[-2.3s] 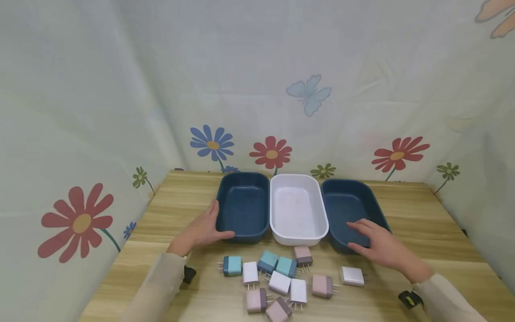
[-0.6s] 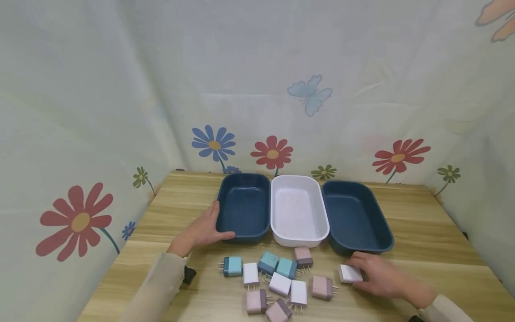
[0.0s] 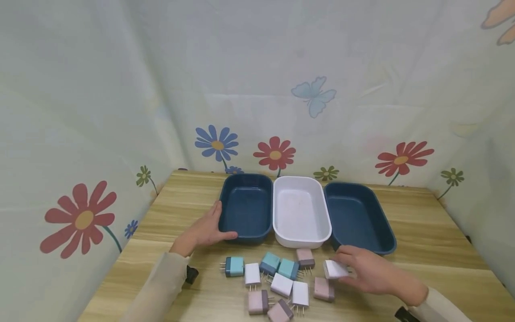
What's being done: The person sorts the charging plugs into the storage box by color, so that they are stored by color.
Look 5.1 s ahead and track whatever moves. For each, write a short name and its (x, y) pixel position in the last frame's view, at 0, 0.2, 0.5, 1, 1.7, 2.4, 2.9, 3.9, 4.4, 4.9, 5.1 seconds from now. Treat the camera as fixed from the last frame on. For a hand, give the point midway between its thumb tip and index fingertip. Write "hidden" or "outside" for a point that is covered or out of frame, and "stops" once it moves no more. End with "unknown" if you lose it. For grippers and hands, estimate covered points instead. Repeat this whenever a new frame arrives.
white charging plug: (336, 269) (327, 265) (315, 257) (304, 245) (292, 231) (280, 221) (270, 217) (258, 211) (258, 210) (259, 208) (259, 206)
right hand: (326, 268) (318, 263) (307, 255) (296, 244) (285, 232) (275, 222) (266, 217) (254, 210) (254, 209) (255, 207) (255, 204)

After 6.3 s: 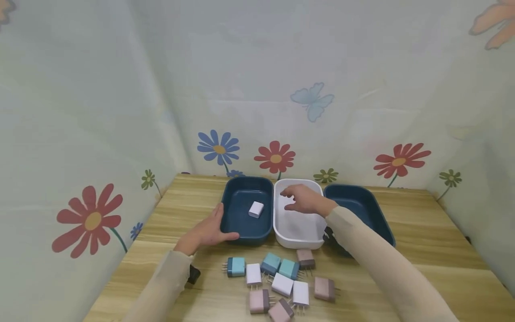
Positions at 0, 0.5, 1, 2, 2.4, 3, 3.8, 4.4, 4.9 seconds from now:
white charging plug: (300, 292) (300, 292) (300, 292) (300, 292) (301, 293) (302, 292) (302, 278) (295, 263) (286, 248)
right hand: (276, 201) (291, 217) (298, 239) (296, 287) (296, 291) (297, 291) (296, 278) (289, 261) (281, 248)

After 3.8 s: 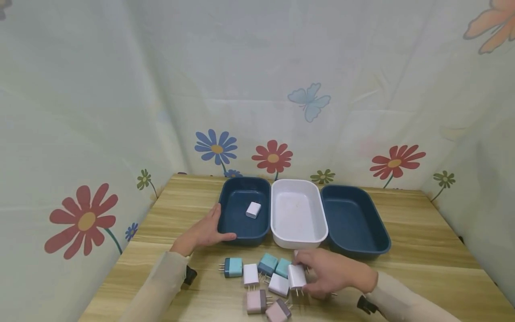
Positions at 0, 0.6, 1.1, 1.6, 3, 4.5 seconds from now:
white charging plug: (297, 276) (290, 260) (282, 245) (272, 230) (261, 217) (251, 226)
right hand: (291, 275) (285, 258) (276, 245) (267, 230) (256, 216) (259, 222)

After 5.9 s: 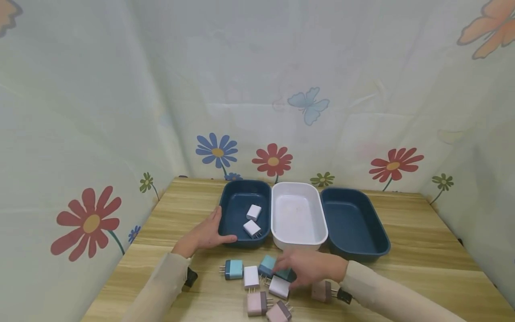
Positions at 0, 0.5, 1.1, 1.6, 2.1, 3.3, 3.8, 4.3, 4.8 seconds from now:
white charging plug: (279, 287) (279, 287) (279, 287) (279, 287) (277, 282) (269, 247) (267, 236) (265, 223) (259, 213)
right hand: (274, 278) (273, 280) (272, 283) (272, 283) (272, 278) (263, 246) (262, 236) (261, 223) (254, 213)

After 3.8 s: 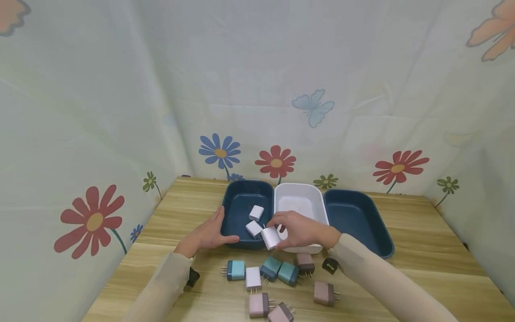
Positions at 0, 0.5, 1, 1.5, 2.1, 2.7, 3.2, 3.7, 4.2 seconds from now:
white charging plug: (270, 238) (268, 224) (262, 214) (257, 209) (252, 209) (240, 217) stops
right hand: (265, 237) (264, 225) (257, 214) (252, 210) (247, 209) (248, 206) (254, 220) (254, 252) (252, 272)

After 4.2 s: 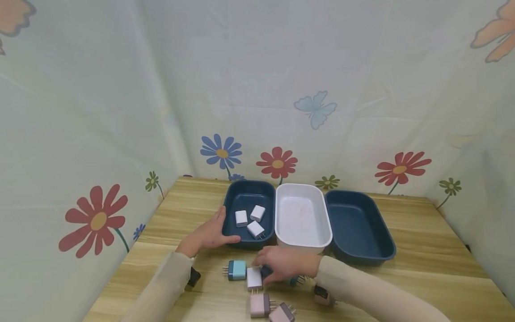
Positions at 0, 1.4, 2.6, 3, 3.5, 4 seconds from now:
white charging plug: (254, 278) (255, 275) (264, 230) (263, 222) (258, 222) (253, 225)
right hand: (253, 272) (250, 272) (259, 230) (258, 223) (254, 222) (249, 224)

